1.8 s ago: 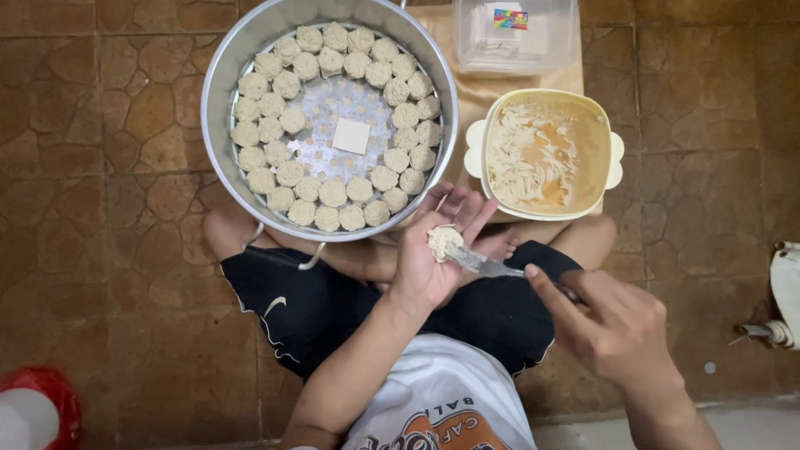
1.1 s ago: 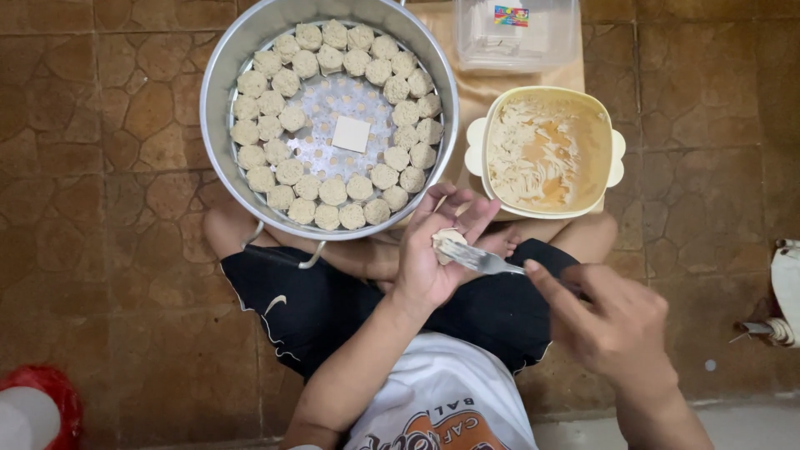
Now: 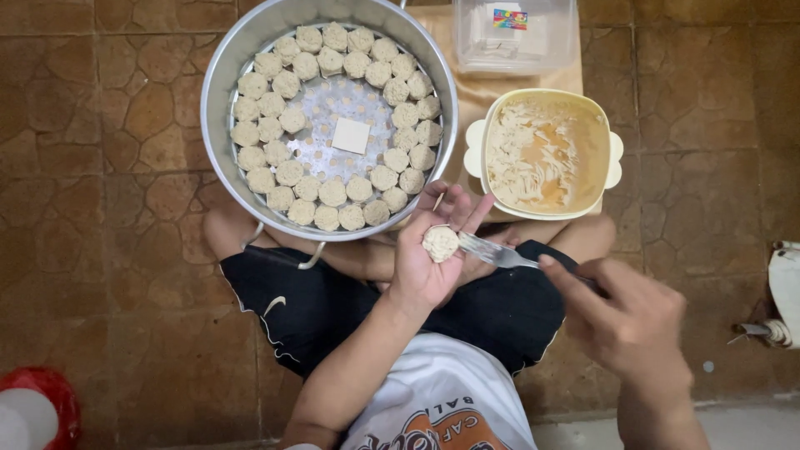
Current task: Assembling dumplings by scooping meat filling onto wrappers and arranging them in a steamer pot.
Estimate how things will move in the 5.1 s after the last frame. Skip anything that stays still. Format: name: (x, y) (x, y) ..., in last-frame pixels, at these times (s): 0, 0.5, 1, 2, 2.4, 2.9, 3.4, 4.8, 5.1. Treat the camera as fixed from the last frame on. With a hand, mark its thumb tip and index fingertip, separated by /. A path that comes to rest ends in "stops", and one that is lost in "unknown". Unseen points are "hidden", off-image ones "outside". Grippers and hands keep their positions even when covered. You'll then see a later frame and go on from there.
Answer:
metal fork: (528, 262) (519, 262) (525, 262) (522, 272) (503, 265) (513, 273) (521, 271) (536, 258) (528, 260)
left hand: (441, 205)/(439, 186) (437, 212)/(431, 183) (450, 218)/(465, 174) (441, 206)/(443, 184) (439, 204)/(443, 187) (434, 199)/(437, 185) (436, 204)/(437, 188) (446, 213)/(446, 183) (446, 216)/(444, 185)
right hand: (574, 282)/(547, 256) (564, 280)/(537, 256) (569, 276)/(546, 255) (558, 295)/(540, 269) (547, 293)/(518, 264) (557, 296)/(528, 269) (562, 295)/(540, 268) (578, 275)/(556, 251) (567, 275)/(547, 252)

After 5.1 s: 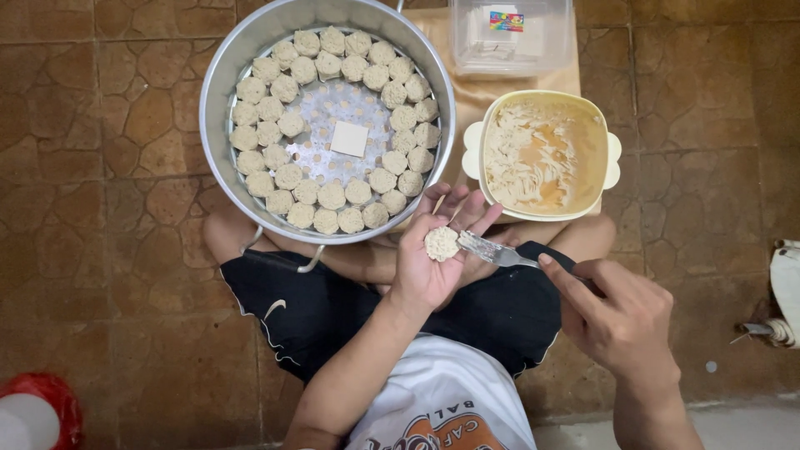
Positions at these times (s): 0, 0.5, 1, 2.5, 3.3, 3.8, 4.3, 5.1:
metal fork: (528, 261) (525, 258) (518, 263) (514, 265) (526, 268) (516, 272) (528, 267) (513, 280)
left hand: (445, 218)/(443, 186) (447, 219)/(443, 189) (446, 216)/(443, 187) (451, 220)/(455, 194) (452, 215)/(466, 179) (445, 208)/(444, 175) (449, 211)/(454, 179) (450, 218)/(450, 189)
right hand: (566, 275)/(546, 253) (564, 275)/(544, 250) (559, 279)/(534, 256) (554, 282)/(534, 257) (567, 279)/(546, 259) (558, 285)/(536, 263) (572, 278)/(546, 261) (561, 290)/(535, 273)

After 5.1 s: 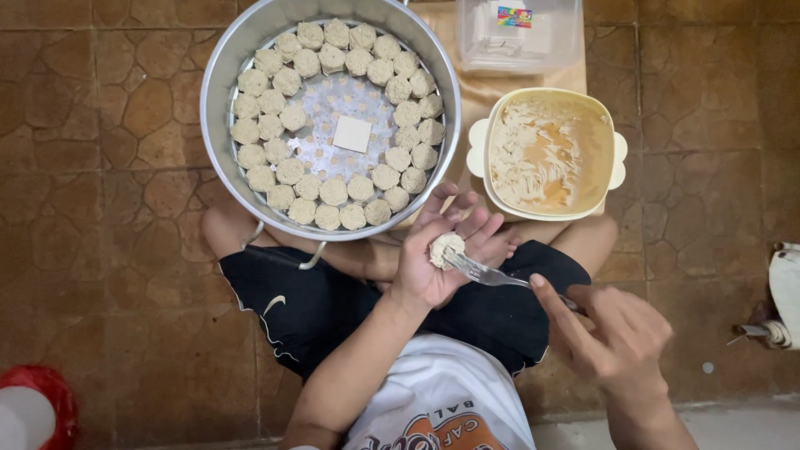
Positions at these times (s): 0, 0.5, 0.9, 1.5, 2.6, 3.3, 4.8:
metal fork: (515, 281) (503, 271) (530, 279) (515, 270) (521, 276) (534, 263) (516, 259)
left hand: (452, 218)/(452, 189) (456, 215)/(460, 192) (446, 214)/(443, 182) (447, 215)/(443, 184) (438, 215)/(437, 179) (447, 214)/(448, 176) (437, 194)/(470, 186)
right hand: (564, 291)/(538, 275) (543, 298)/(516, 264) (568, 286)/(552, 273) (557, 299)/(531, 266) (561, 290)/(539, 269) (577, 280)/(554, 257) (558, 272)/(533, 251)

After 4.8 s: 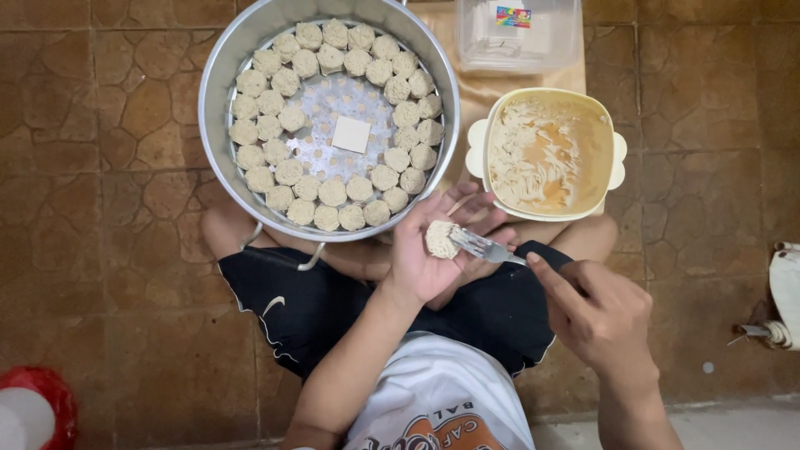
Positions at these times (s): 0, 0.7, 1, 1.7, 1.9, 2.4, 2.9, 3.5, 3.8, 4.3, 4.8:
metal fork: (516, 259) (505, 273) (507, 271) (530, 265) (508, 269) (507, 269) (527, 272) (526, 268) (510, 266) (505, 265) (518, 274)
left hand: (437, 193)/(470, 185) (433, 208)/(435, 179) (434, 210)/(429, 178) (440, 208)/(443, 172) (447, 218)/(448, 183) (454, 224)/(457, 191) (441, 216)/(445, 184) (444, 208)/(452, 180) (449, 218)/(454, 188) (451, 221)/(456, 192) (445, 217)/(445, 187)
right hand: (558, 272)/(533, 251) (544, 287)/(519, 266) (547, 287)/(524, 268) (568, 275)/(549, 261) (550, 288)/(526, 267) (547, 286)/(524, 264) (566, 286)/(547, 269) (561, 278)/(543, 262) (548, 285)/(524, 261) (547, 290)/(521, 263) (557, 285)/(538, 268)

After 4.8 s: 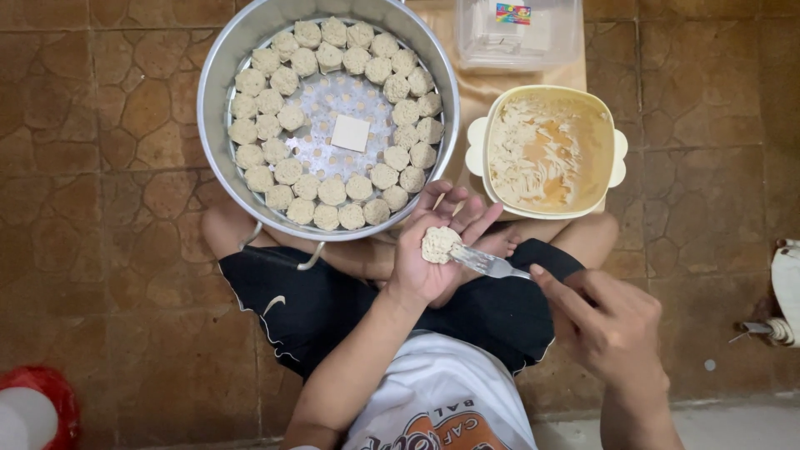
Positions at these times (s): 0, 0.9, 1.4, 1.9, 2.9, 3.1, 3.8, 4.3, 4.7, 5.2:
metal fork: (519, 274) (499, 278) (514, 270) (538, 262) (575, 181) (570, 195) stops
round filled dumpling: (440, 245) (442, 245) (433, 245) (433, 237) (426, 232) (423, 233) (359, 214) (327, 120) (292, 101) (282, 104)
left hand: (446, 217)/(446, 187) (447, 219)/(447, 189) (440, 217)/(440, 187) (441, 208)/(442, 176) (428, 195)/(436, 170) (428, 195)/(433, 167) (338, 175)/(365, 149) (356, 193)/(373, 198) (357, 192)/(371, 193) (362, 192)/(374, 190)
right hand: (557, 285)/(539, 268) (541, 286)/(518, 272) (553, 282)/(535, 266) (575, 272)/(559, 257) (591, 194)/(590, 178) (589, 195)/(608, 169) (368, 234)/(354, 193) (342, 139)/(333, 105) (310, 117)/(298, 88) (307, 116)/(292, 87)

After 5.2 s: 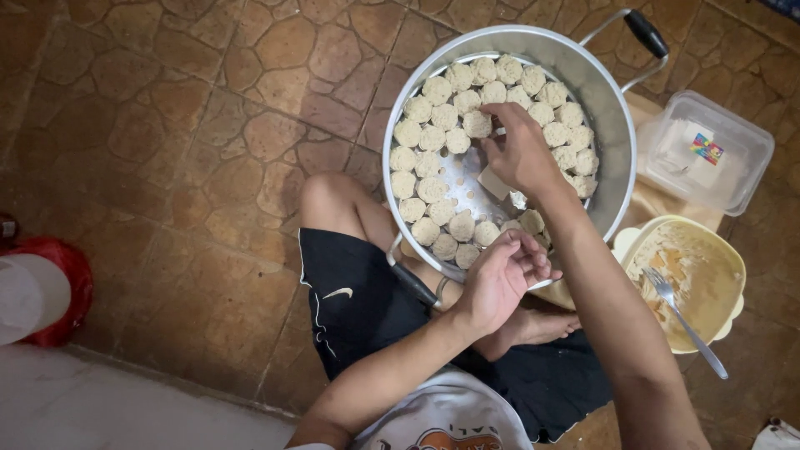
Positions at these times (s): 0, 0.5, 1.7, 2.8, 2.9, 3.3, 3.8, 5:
metal fork: (686, 324) (686, 324) (686, 324) (683, 325) (678, 320) (718, 291) (681, 269) (675, 283)
square dumpling wrapper: (494, 183) (494, 183) (503, 171) (601, 296) (593, 286) (584, 290) (593, 292) (595, 295)
left hand: (515, 240)/(531, 244) (512, 240)/(527, 244) (510, 236)/(525, 235) (609, 288)/(624, 269) (601, 278)/(615, 265) (592, 277)/(604, 280) (601, 281)/(611, 282) (601, 285)/(613, 283)
right hand: (485, 142)/(484, 109) (507, 151)/(504, 129) (523, 174)/(526, 171) (698, 351)/(693, 333) (686, 347)/(685, 325) (745, 328)/(735, 317) (702, 301)/(686, 270) (698, 298)/(701, 313)

